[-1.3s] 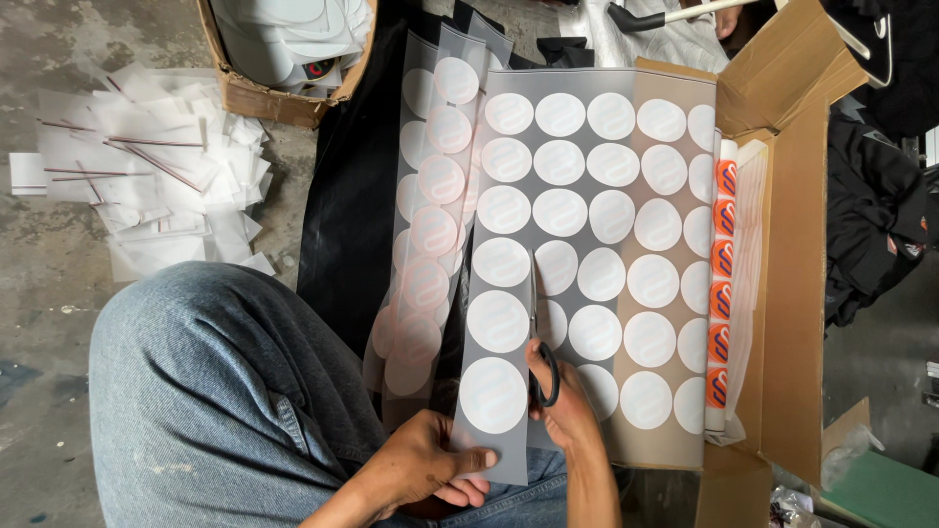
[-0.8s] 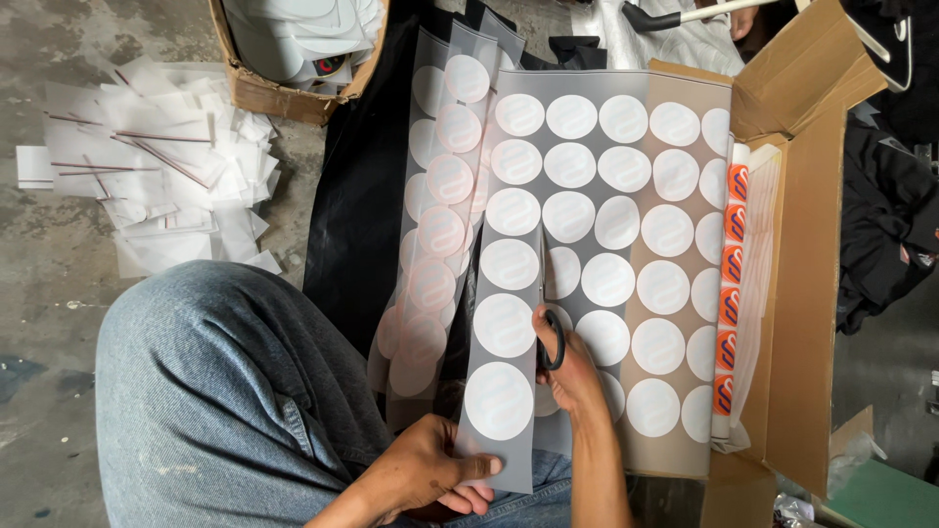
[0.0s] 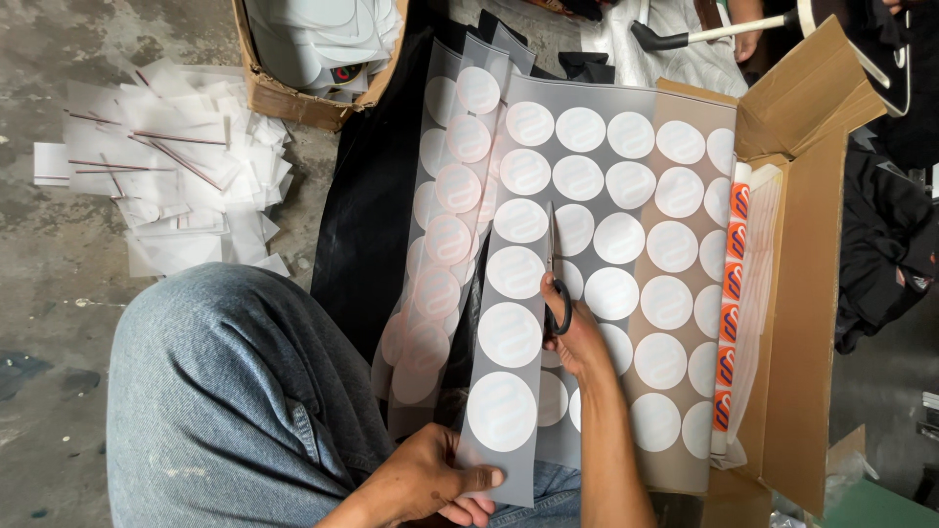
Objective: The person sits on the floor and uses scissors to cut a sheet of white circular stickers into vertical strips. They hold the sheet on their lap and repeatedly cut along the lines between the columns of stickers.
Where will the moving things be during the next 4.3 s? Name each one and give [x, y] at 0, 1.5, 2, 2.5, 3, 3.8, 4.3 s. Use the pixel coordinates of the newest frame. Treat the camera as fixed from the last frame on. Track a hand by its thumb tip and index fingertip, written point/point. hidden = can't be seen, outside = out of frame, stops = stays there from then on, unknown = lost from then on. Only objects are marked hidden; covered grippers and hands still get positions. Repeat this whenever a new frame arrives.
black-handled scissors: [553, 274] [556, 214] [556, 188] [555, 166] [594, 86] outside hidden
sheet of white circular stickers: [609, 279] [611, 270] [617, 263] [627, 254] [599, 253] [660, 306] [706, 347]
left hand: [508, 483]/[499, 497] [502, 491]/[489, 497] [501, 490]/[482, 491] [496, 489]/[484, 483] [474, 453]/[456, 457] [557, 410]/[503, 388] [594, 484]/[575, 488]
right hand: [545, 278]/[545, 311] [550, 215]/[553, 256] [549, 190]/[554, 233] [550, 162]/[552, 203] [592, 69]/[590, 114] outside unknown

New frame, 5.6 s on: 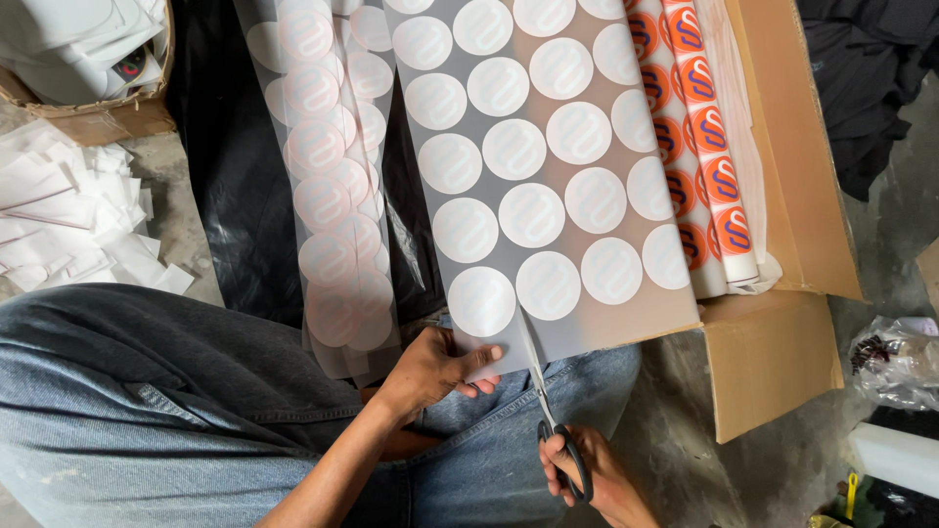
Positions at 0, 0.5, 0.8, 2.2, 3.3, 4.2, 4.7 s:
black-handled scissors: [546, 411] [546, 405] [546, 402] [548, 400] [547, 378] [539, 355] [535, 333]
sheet of white circular stickers: [540, 176] [535, 172] [534, 172] [533, 172] [521, 168] [489, 158] [465, 148]
left hand: [503, 359]/[499, 381] [504, 360]/[497, 379] [505, 360]/[497, 380] [501, 363]/[498, 376] [502, 361]/[499, 388] [492, 359]/[491, 384] [481, 356]/[485, 381]
right hand: [538, 446]/[546, 474] [542, 446]/[550, 471] [539, 440]/[545, 463] [554, 440]/[544, 464] [544, 402]/[541, 435] [531, 377]/[534, 414] [535, 350]/[537, 391]

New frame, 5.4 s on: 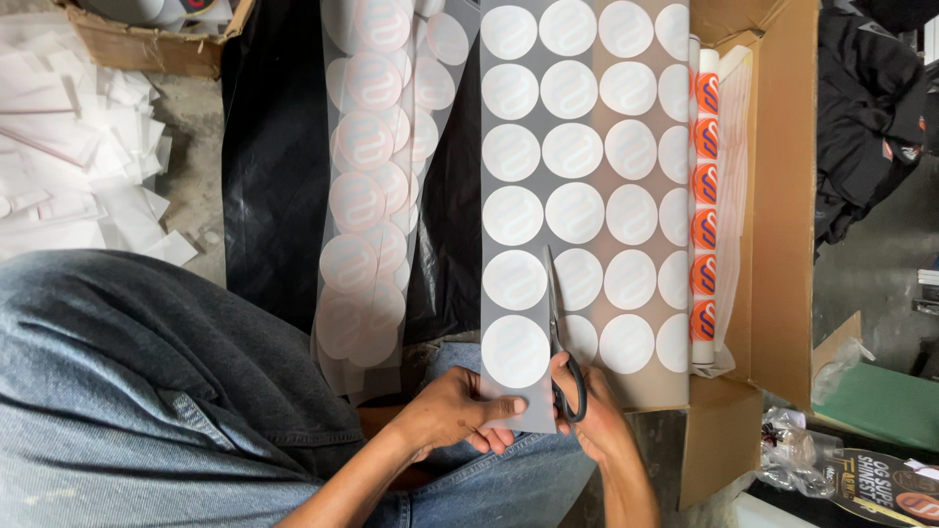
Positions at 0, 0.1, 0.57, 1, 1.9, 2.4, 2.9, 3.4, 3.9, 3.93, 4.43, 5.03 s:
black-handled scissors: [559, 346] [557, 335] [554, 310] [556, 300] [551, 248] [551, 223] [550, 192] [551, 169] [550, 149] [550, 148] [548, 109] [550, 80]
sheet of white circular stickers: [587, 205] [589, 206] [583, 199] [581, 196] [584, 193] [587, 192] [591, 186] [591, 180] [597, 174] [597, 173] [619, 179] [623, 173]
right hand: [556, 360]/[551, 404] [555, 352]/[552, 392] [551, 327]/[549, 360] [554, 316]/[553, 350] [549, 259]/[550, 297] [546, 233]/[553, 274] [546, 199]/[549, 241] [546, 175]/[548, 218] [545, 155]/[547, 197] [544, 153]/[547, 197] [545, 111]/[548, 163] [546, 84]/[549, 128]

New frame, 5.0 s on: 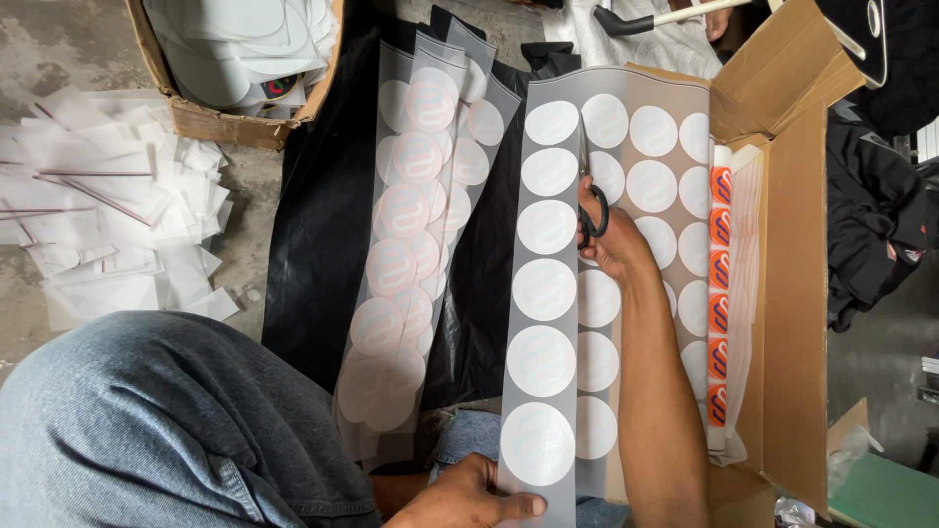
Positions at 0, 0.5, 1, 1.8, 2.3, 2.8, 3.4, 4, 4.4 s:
black-handled scissors: [587, 179] [590, 146] [631, 61] outside outside outside outside outside outside
sheet of white circular stickers: [653, 271] [612, 276] [627, 276] [669, 316] [686, 329] [646, 342] [629, 346] [624, 346] [635, 353]
strip of white circular stickers: hidden hidden [449, 244] [445, 269] stops
left hand: [544, 514]/[540, 517] [543, 512]/[545, 509] [471, 426]/[466, 441] [609, 479]/[580, 465] [622, 498]/[597, 506] [523, 497]/[512, 515] [526, 513]/[513, 515] [522, 511]/[509, 519] [532, 520]/outside
right hand: [583, 183]/[581, 219] [589, 147]/[583, 196] [633, 52]/[619, 107] outside outside outside outside outside outside

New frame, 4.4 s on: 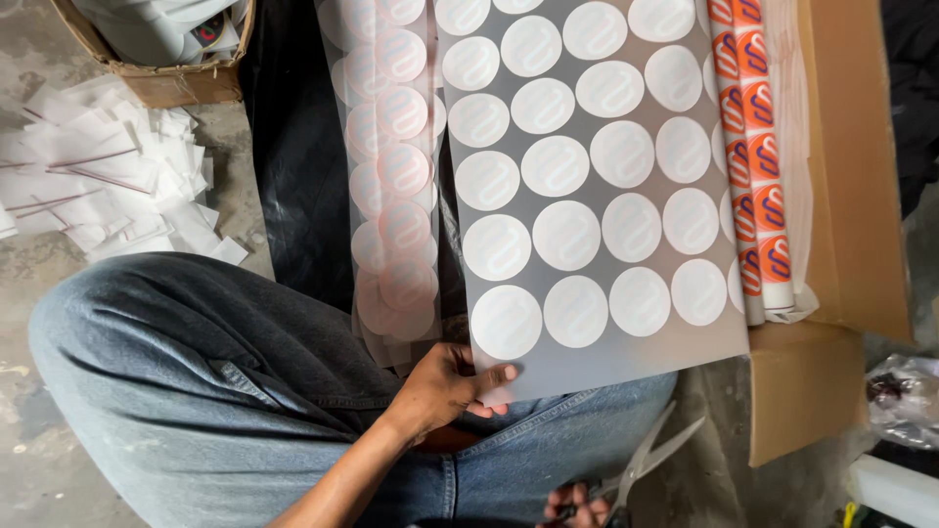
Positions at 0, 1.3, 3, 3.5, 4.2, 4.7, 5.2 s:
black-handled scissors: [622, 484] [604, 399] [567, 506] [557, 448] [560, 460] [561, 459] [557, 437]
left hand: [519, 380]/[516, 395] [461, 331]/[470, 341] [528, 380]/[523, 397] [514, 382]/[504, 409] [514, 381]/[506, 404] [524, 381]/[517, 409] [521, 379]/[515, 407]
right hand: [582, 498]/[554, 499] [546, 395]/[549, 400] outside [572, 484]/[546, 510] [555, 493]/[561, 526] [554, 502]/outside [548, 469]/[559, 504]

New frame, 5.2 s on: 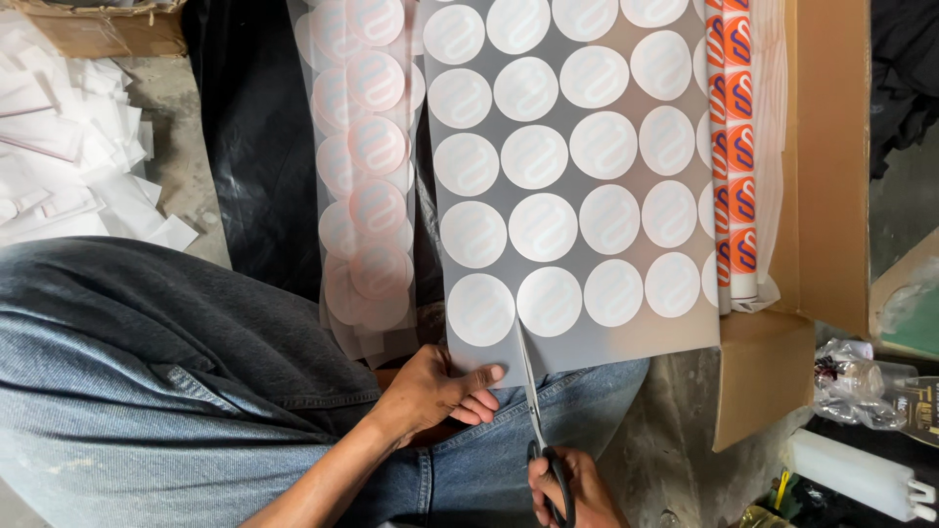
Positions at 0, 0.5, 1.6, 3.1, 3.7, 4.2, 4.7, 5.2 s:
black-handled scissors: [537, 430] [536, 419] [527, 364] [516, 302] [511, 269] [510, 259] [501, 215] [499, 194]
sheet of white circular stickers: [572, 179] [568, 172] [564, 149] [558, 144] stops
right hand: [528, 463]/[537, 497] [529, 446]/[534, 482] [522, 387]/[525, 428] [512, 319]/[521, 375] [506, 288]/[515, 331] [503, 270]/[513, 315] [496, 230]/[510, 275] [491, 207]/[504, 249]

